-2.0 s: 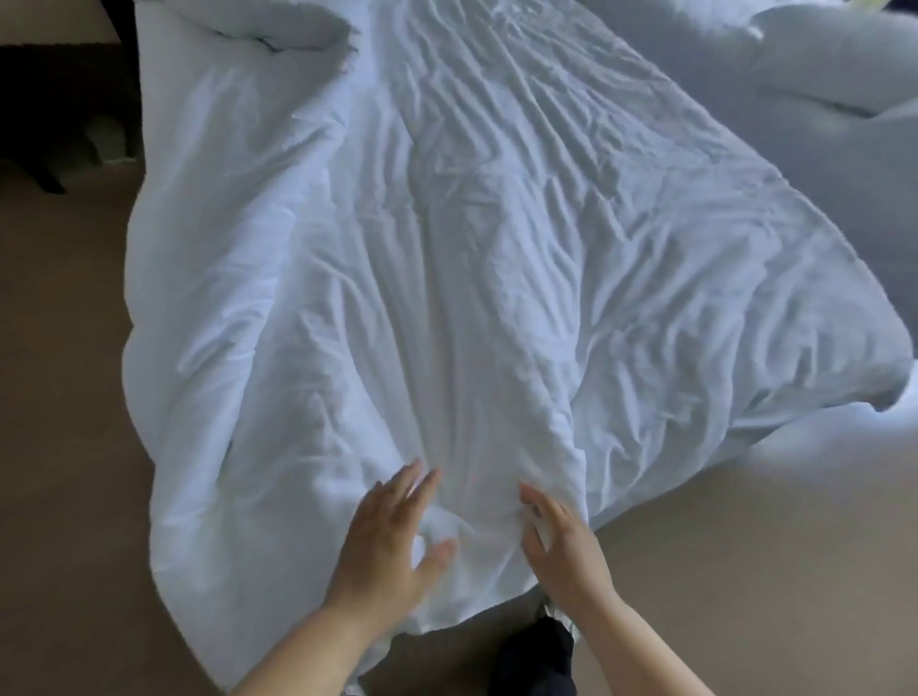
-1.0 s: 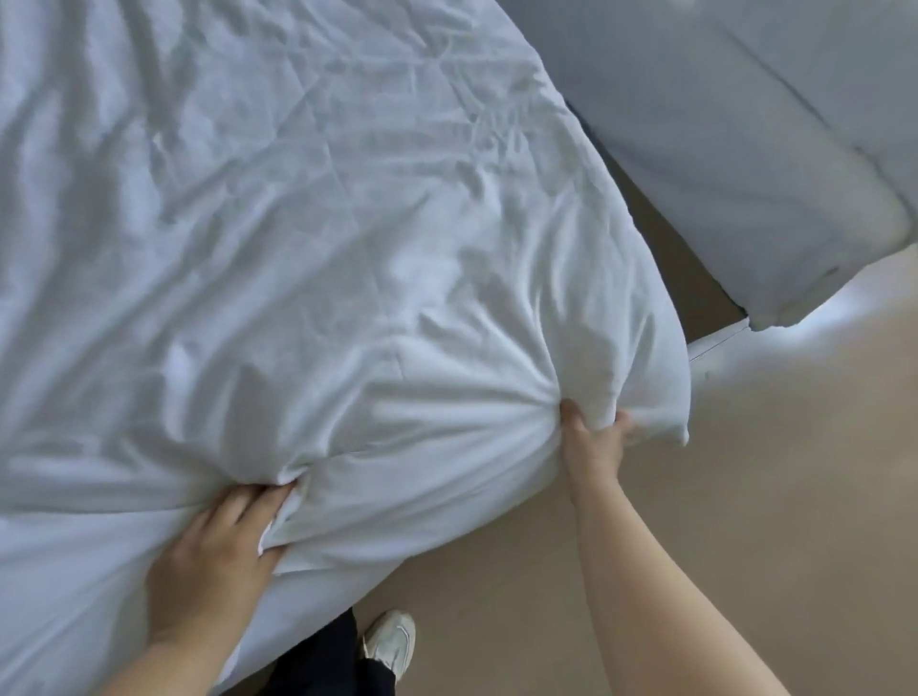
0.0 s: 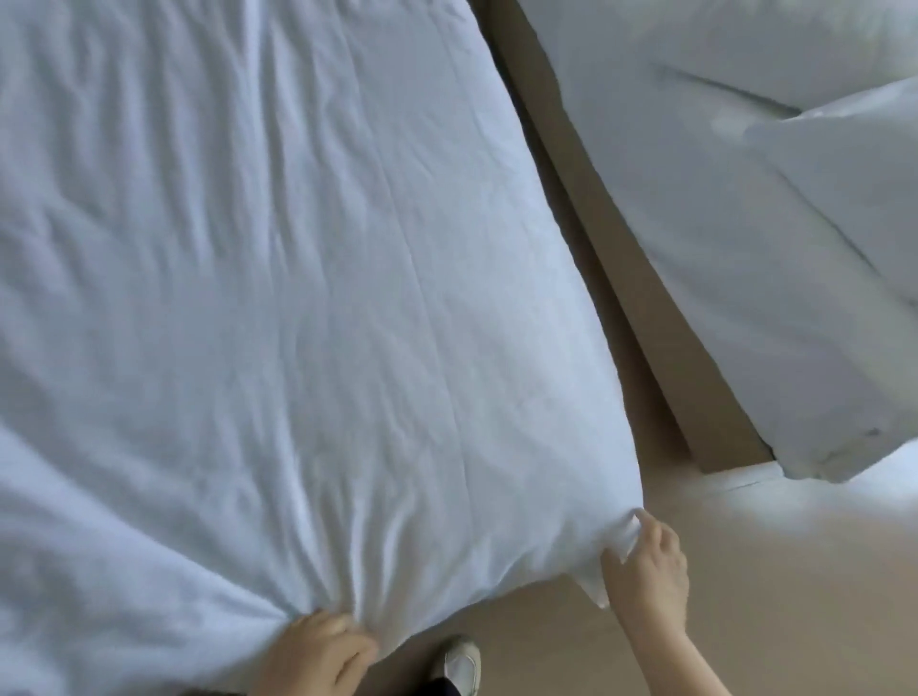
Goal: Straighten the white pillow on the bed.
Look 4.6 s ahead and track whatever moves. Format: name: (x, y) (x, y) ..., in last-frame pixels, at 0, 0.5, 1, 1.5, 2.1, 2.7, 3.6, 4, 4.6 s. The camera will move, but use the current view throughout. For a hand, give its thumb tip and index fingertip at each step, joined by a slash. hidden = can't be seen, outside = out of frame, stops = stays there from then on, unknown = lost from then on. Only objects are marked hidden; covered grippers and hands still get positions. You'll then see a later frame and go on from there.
white duvet: (273, 258) (208, 219) (196, 203) (196, 203) outside outside outside outside outside
left hand: (384, 637)/(380, 643) (194, 497)/(161, 440) outside outside outside outside unknown
right hand: (614, 546)/(633, 507) (313, 461)/(332, 396) outside outside outside outside unknown

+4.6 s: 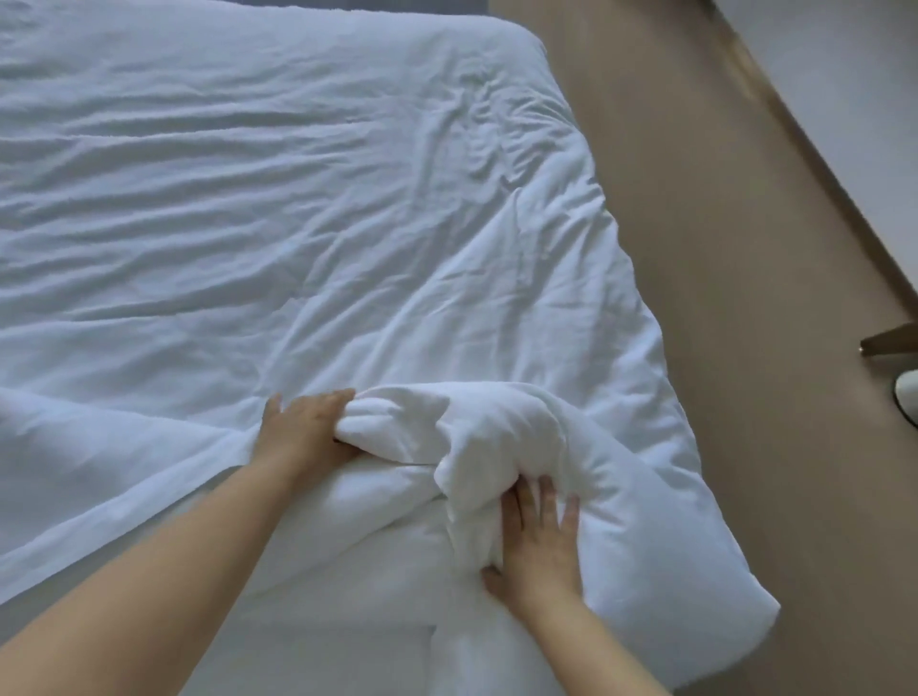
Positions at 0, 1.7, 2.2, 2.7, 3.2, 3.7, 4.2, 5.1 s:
white duvet: (316, 273) (391, 209) (236, 193) outside outside outside outside outside
left hand: (374, 426)/(353, 393) (367, 172)/(339, 149) (349, 365)/(335, 355) outside outside outside outside outside
right hand: (479, 617)/(507, 510) (656, 231)/(673, 218) (529, 341)/(519, 301) (75, 465)/(89, 415) outside outside outside outside

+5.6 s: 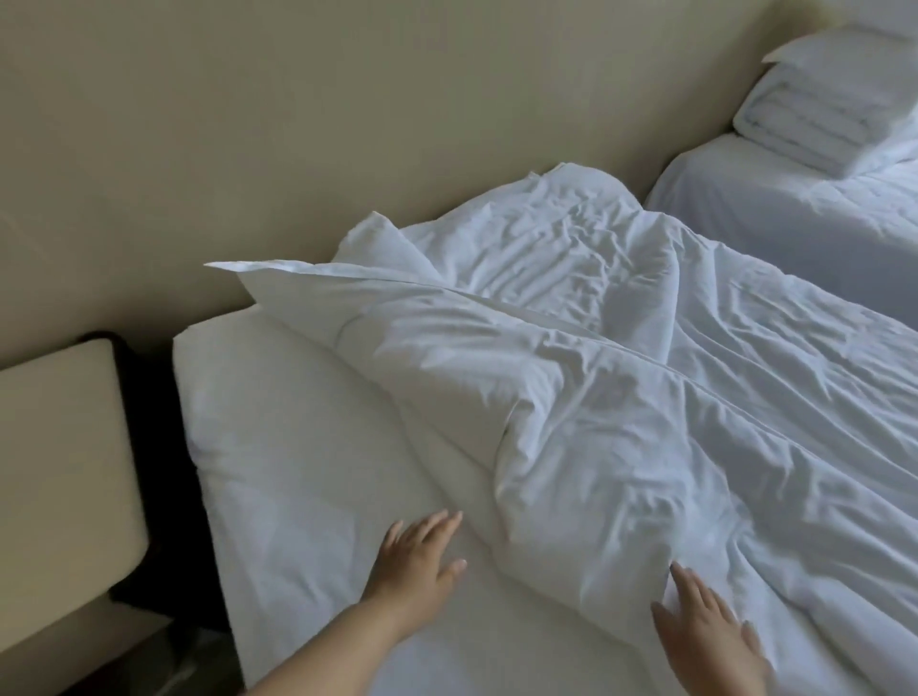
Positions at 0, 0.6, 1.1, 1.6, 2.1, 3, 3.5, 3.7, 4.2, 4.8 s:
white duvet: (674, 416) (674, 416) (490, 282) (514, 276) (535, 299) (520, 324) (500, 321) (500, 320) (555, 347) (612, 335)
left hand: (465, 537)/(460, 487) (315, 358)/(293, 343) (329, 273)/(328, 269) (394, 226)/(371, 218) (391, 283)/(369, 281) (237, 287)/(237, 282) (311, 256)/(299, 257) (288, 246)/(269, 243) (427, 282)/(438, 260) (506, 268)/(507, 262)
right hand: (654, 579)/(676, 533) (456, 343)/(485, 303) (427, 286)/(425, 281) (553, 214)/(593, 194) (427, 350)/(453, 326) (363, 386)/(374, 380) (525, 380)/(555, 385) (505, 381)/(534, 368) (638, 387)/(666, 381) (714, 421)/(714, 430)

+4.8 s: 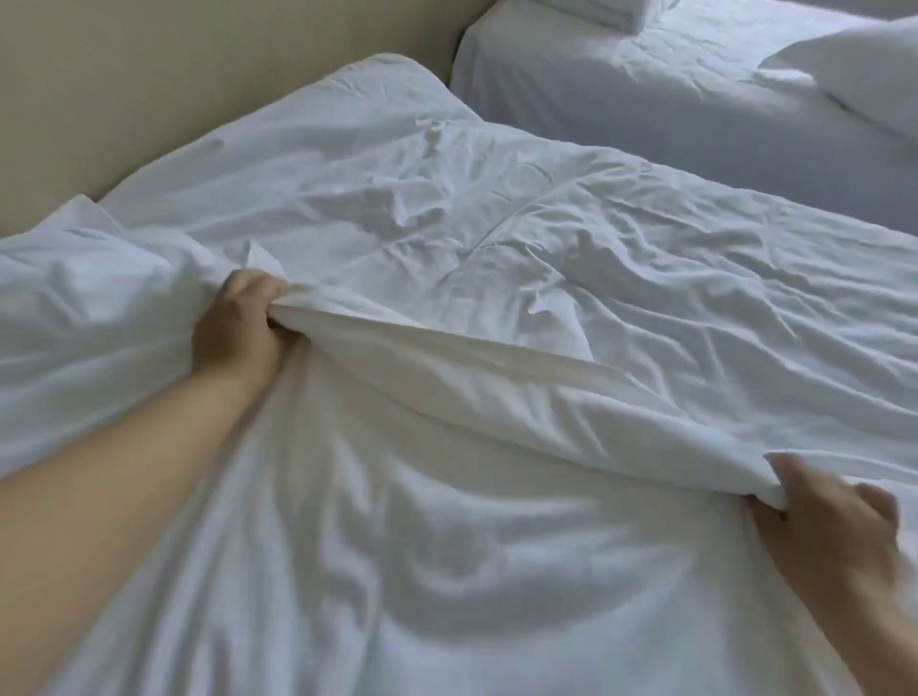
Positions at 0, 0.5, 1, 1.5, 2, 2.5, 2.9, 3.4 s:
white duvet: (545, 387) (554, 381) (634, 408) (634, 408) outside outside hidden outside
left hand: (287, 307)/(285, 289) (402, 387)/(380, 341) outside outside unknown
right hand: (761, 488)/(757, 494) (702, 513)/(742, 473) outside outside unknown

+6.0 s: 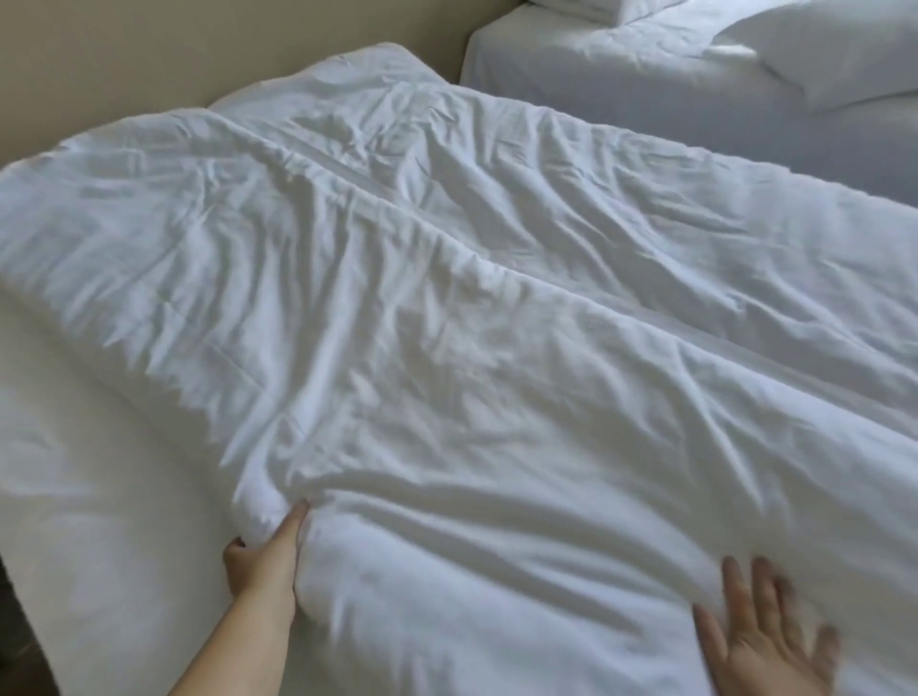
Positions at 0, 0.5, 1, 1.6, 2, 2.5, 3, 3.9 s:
white duvet: (531, 359) outside outside outside hidden outside outside outside
left hand: (309, 503)/(257, 530) outside outside outside unknown
right hand: (690, 594)/(714, 545) outside unknown

